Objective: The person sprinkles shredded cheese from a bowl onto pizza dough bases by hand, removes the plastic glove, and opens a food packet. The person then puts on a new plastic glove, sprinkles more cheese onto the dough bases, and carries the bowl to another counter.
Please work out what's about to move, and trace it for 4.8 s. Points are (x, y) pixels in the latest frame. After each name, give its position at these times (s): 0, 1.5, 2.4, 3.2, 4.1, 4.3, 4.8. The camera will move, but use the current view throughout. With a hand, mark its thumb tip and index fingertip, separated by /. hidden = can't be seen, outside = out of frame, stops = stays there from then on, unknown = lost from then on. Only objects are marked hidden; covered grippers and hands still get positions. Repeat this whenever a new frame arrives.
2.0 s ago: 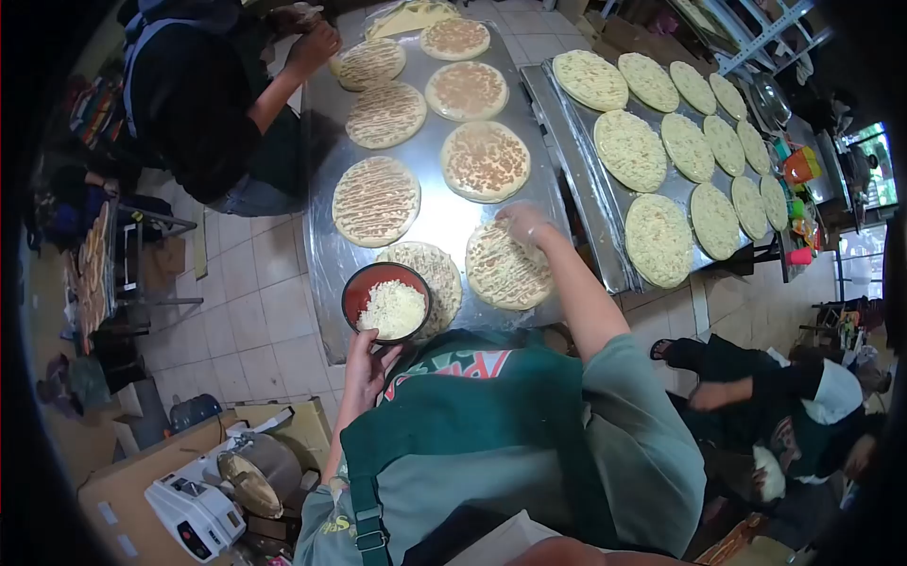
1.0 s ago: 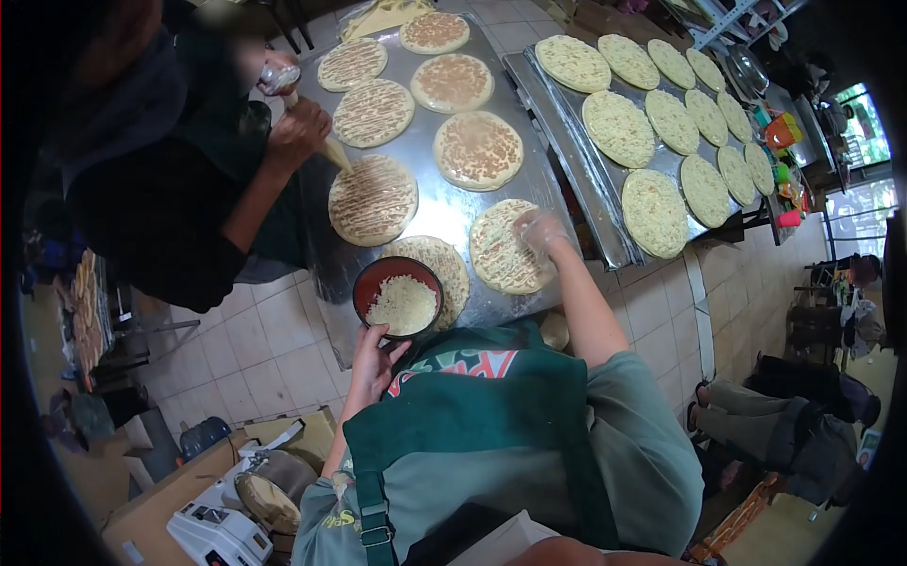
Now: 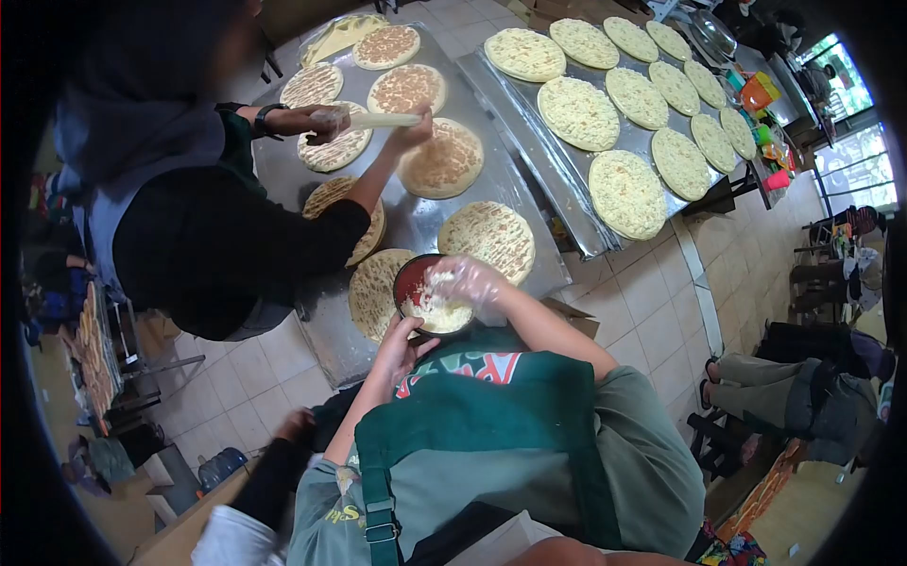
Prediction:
red and black bowl of shredded cheese: (434, 294) (384, 321) (380, 323) (385, 324) (434, 310) stops
left hand: (419, 322)/(417, 307) (370, 352)/(371, 341) (362, 352)/(364, 339) (371, 352)/(370, 339) (423, 345)/(414, 327) (421, 342)/(409, 320) (416, 344)/(408, 321)
right hand: (434, 292)/(428, 280) (529, 240)/(530, 232) (518, 276)/(522, 266) (487, 283)/(488, 275) (424, 313)/(427, 300) (429, 330)/(442, 306) (428, 342)/(419, 331)

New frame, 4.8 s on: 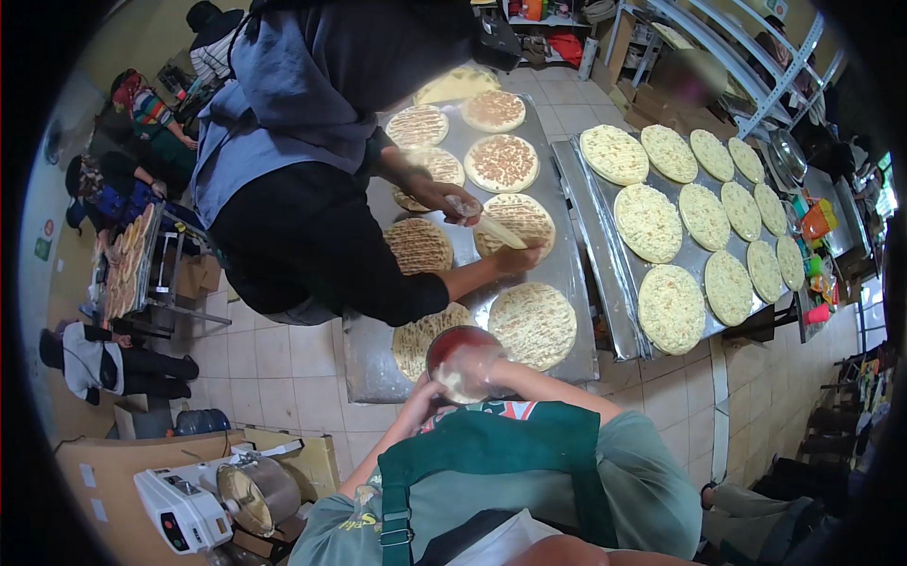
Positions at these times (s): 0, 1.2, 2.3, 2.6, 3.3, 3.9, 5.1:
red and black bowl of shredded cheese: (465, 364) (404, 356) (406, 323) (413, 323) (423, 321) (423, 315) (442, 288)
left hand: (444, 389)/(443, 368) (381, 378)/(389, 365) (393, 349)/(393, 343) (397, 349)/(399, 342) (407, 346)/(408, 337) (407, 340)/(411, 334) (431, 316)/(420, 302)
right hand: (455, 391)/(450, 379) (398, 351)/(402, 339) (498, 221)/(496, 216) (495, 203)/(490, 198) (518, 197)/(513, 193) (539, 210)/(537, 207) (444, 321)/(439, 307)

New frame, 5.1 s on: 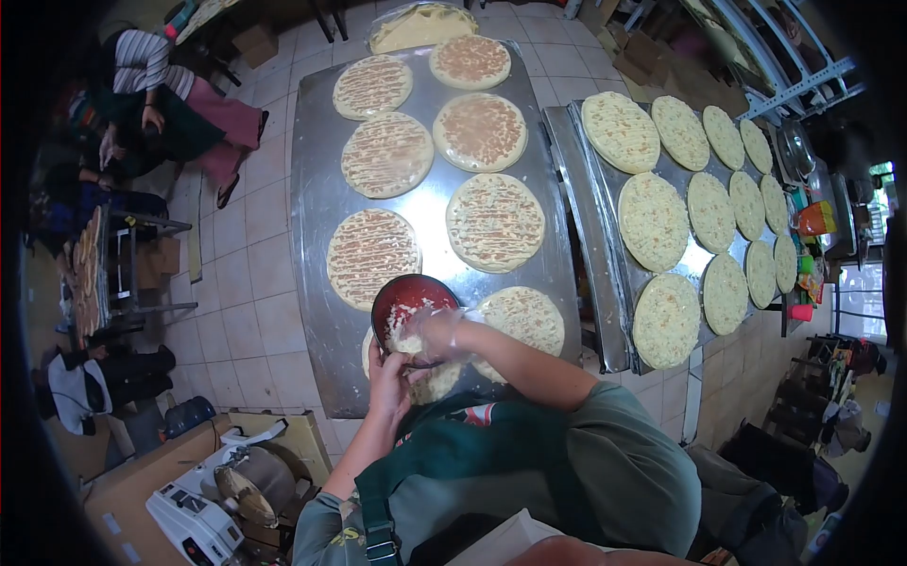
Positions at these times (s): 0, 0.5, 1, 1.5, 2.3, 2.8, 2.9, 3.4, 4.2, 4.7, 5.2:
red and black bowl of shredded cheese: (414, 317) (433, 306) (419, 322) (405, 326) (402, 333) (403, 336) (403, 335) (403, 336) (403, 333) (413, 332) (414, 322)
left hand: (405, 358)/(390, 332) (422, 343)/(417, 324) (405, 357)/(406, 339) (391, 360)/(397, 350) (387, 366)/(395, 356) (388, 369)/(396, 358) (387, 368)/(395, 358) (388, 370)/(397, 358) (391, 366)/(396, 356) (402, 374)/(390, 345) (399, 358)/(399, 348)
right hand: (420, 358)/(413, 334) (429, 312)/(421, 300) (518, 214)/(526, 207) (486, 226)/(474, 215) (526, 233)/(523, 221) (527, 252)/(524, 239) (522, 254)/(520, 241) (512, 251)/(512, 243) (479, 241)/(476, 233) (414, 365)/(419, 344) (414, 357)/(398, 344)

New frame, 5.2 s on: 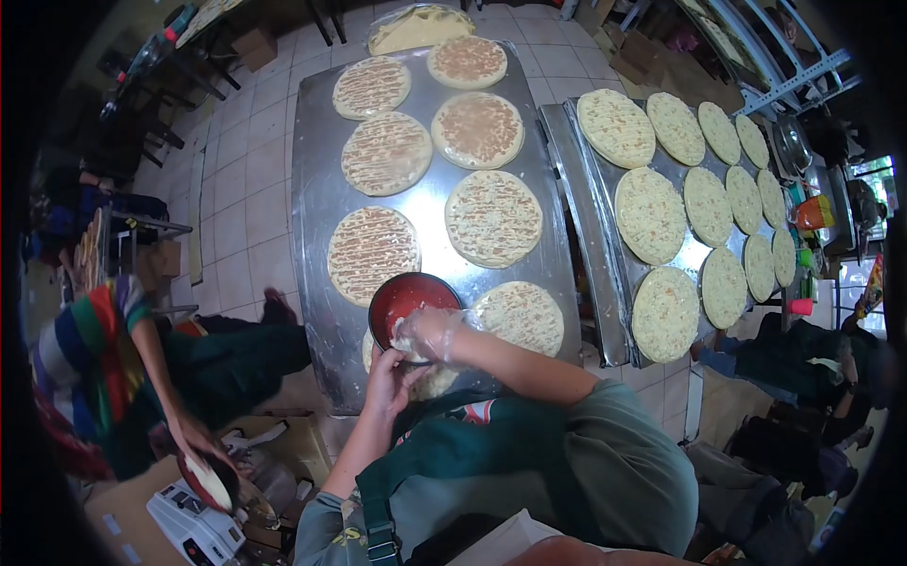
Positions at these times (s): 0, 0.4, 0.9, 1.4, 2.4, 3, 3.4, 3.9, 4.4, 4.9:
red and black bowl of shredded cheese: (414, 316) (421, 303) (401, 314) (397, 316) (387, 326) (386, 335) (380, 347) (324, 412) (261, 462) (218, 437)
left hand: (399, 352)/(399, 342) (408, 336)/(414, 329) (390, 350)/(392, 333) (383, 351)/(391, 338) (375, 363)/(383, 351) (375, 372)/(381, 359) (372, 382)/(373, 368) (314, 444)/(317, 423) (260, 483)/(264, 471) (218, 461)/(220, 447)
right hand: (413, 351)/(398, 338) (443, 293)/(433, 282) (534, 225)/(535, 219) (531, 193)/(533, 190) (470, 178)/(465, 174) (469, 198)/(463, 195) (478, 216)/(472, 211) (327, 449)/(336, 440) (275, 483)/(284, 469) (236, 444)/(235, 437)

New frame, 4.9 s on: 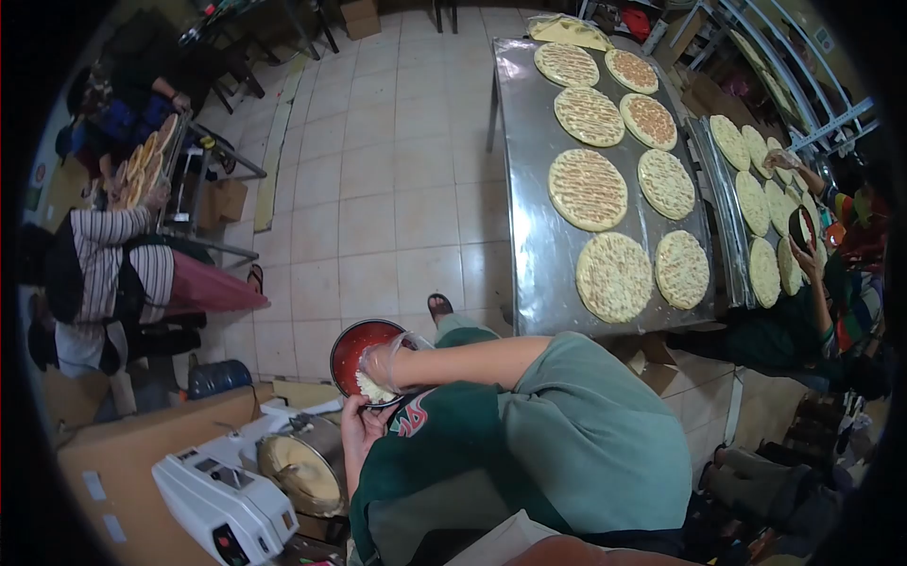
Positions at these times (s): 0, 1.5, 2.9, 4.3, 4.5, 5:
red and black bowl of shredded cheese: (371, 362) (472, 126) (503, 107) (564, 104) (565, 107) (571, 114)
left hand: (364, 398)/(365, 379) (445, 120)/(453, 129) (479, 100)/(483, 110) (541, 89)/(553, 92) (548, 89)/(557, 97) (563, 96)/(563, 105)
right hand: (384, 379)/(380, 370) (570, 160)/(572, 160) (608, 187)/(612, 186) (536, 93)/(556, 97) (537, 109)/(547, 102) (586, 120)/(587, 128)

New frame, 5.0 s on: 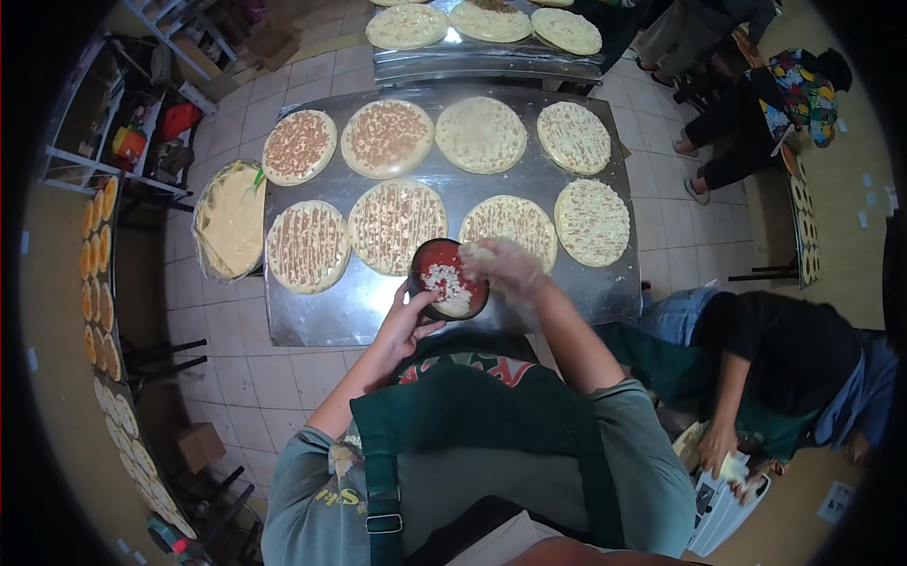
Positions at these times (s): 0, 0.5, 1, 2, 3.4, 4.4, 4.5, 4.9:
red and black bowl of shredded cheese: (448, 279) (410, 287) (412, 286) (437, 309) (461, 329) (499, 303) stops
left hand: (434, 294)/(419, 281) (393, 306)/(384, 296) (396, 304)/(386, 295) (431, 331)/(419, 328) (460, 352)/(442, 348) (495, 331)/(465, 321) (505, 328)/(476, 317) (499, 324)/(476, 318)
right hand: (470, 265)/(466, 257) (499, 218)/(492, 204) (505, 235)/(495, 224) (490, 248)/(480, 243) (473, 252)/(471, 251) (498, 342)/(489, 335) (500, 332)/(490, 337) (516, 282)/(506, 277)

